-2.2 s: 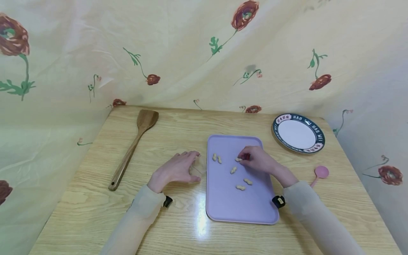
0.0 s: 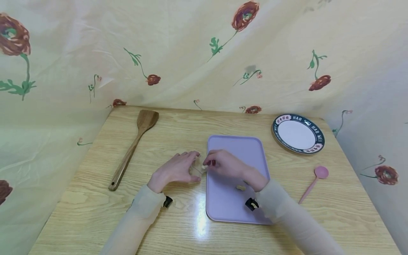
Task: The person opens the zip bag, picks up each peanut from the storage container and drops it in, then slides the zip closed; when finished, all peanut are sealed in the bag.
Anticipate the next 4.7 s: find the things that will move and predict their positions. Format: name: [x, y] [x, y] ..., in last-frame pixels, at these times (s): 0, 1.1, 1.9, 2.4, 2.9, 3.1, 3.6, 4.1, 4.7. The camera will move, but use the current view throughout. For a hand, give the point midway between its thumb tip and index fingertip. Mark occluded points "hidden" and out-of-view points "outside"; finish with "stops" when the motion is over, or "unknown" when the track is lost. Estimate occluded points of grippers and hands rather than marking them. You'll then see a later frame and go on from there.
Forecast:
peanut in shell: [248, 181] [248, 181] [248, 181] [248, 181] [248, 181] [248, 181] [248, 181] [248, 181] [243, 173]
right hand: [212, 168] [212, 169] [227, 163] [245, 167] [253, 179] [253, 182] [253, 183] [254, 183] [249, 174]

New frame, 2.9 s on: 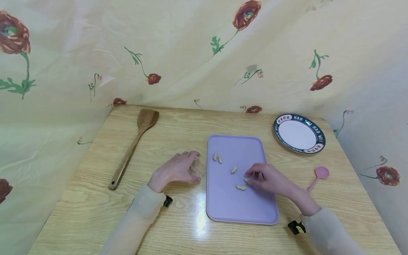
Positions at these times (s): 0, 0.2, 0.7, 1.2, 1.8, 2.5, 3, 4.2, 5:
peanut in shell: [248, 181] [248, 181] [248, 181] [248, 181] [243, 173] [221, 161] [207, 165] hidden hidden
right hand: [253, 179] [254, 182] [254, 183] [254, 183] [249, 174] [228, 163] [214, 166] [212, 168] [233, 167]

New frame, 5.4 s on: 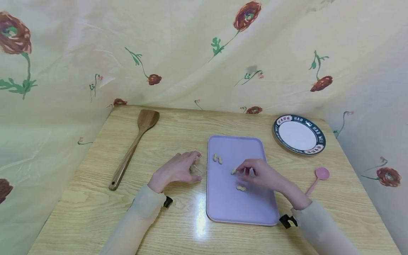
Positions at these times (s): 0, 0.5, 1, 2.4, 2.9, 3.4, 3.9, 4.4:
peanut in shell: [241, 188] [241, 188] [241, 188] [233, 169] [216, 163] [206, 169] hidden hidden
right hand: [245, 175] [248, 189] [248, 191] [241, 170] [223, 164] [213, 169] stops

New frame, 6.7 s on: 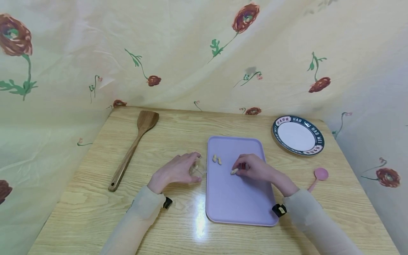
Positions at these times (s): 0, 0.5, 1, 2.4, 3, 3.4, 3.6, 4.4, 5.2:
peanut in shell: [235, 171] [230, 164] [215, 161] [202, 170] hidden hidden hidden hidden hidden
right hand: [241, 171] [238, 164] [222, 162] [210, 170] [210, 169] [215, 164] [219, 160] [226, 160] [226, 162]

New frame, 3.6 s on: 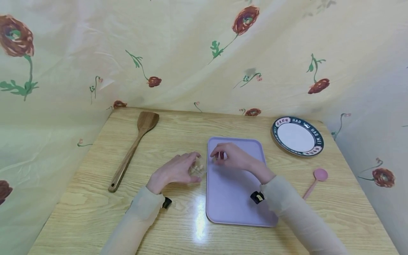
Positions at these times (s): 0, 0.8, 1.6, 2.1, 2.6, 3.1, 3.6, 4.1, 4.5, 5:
peanut in shell: [220, 161] [220, 161] [220, 161] [222, 160] [220, 158] [211, 162] [204, 165] hidden hidden hidden
right hand: [219, 160] [226, 161] [226, 163] [228, 162] [226, 160] [216, 164] [211, 168] [211, 168] [212, 168] [215, 164]

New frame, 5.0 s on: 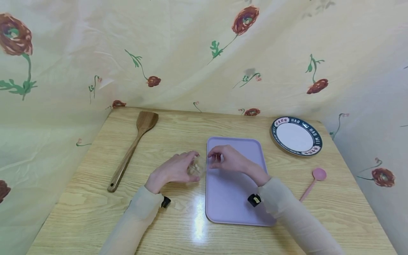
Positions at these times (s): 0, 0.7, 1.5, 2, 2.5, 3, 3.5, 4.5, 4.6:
peanut in shell: [214, 159] [214, 159] [214, 158] [215, 159] [216, 157] [211, 156] [204, 161] hidden hidden
right hand: [215, 163] [221, 157] [219, 160] [220, 161] [222, 159] [217, 158] [209, 163] stops

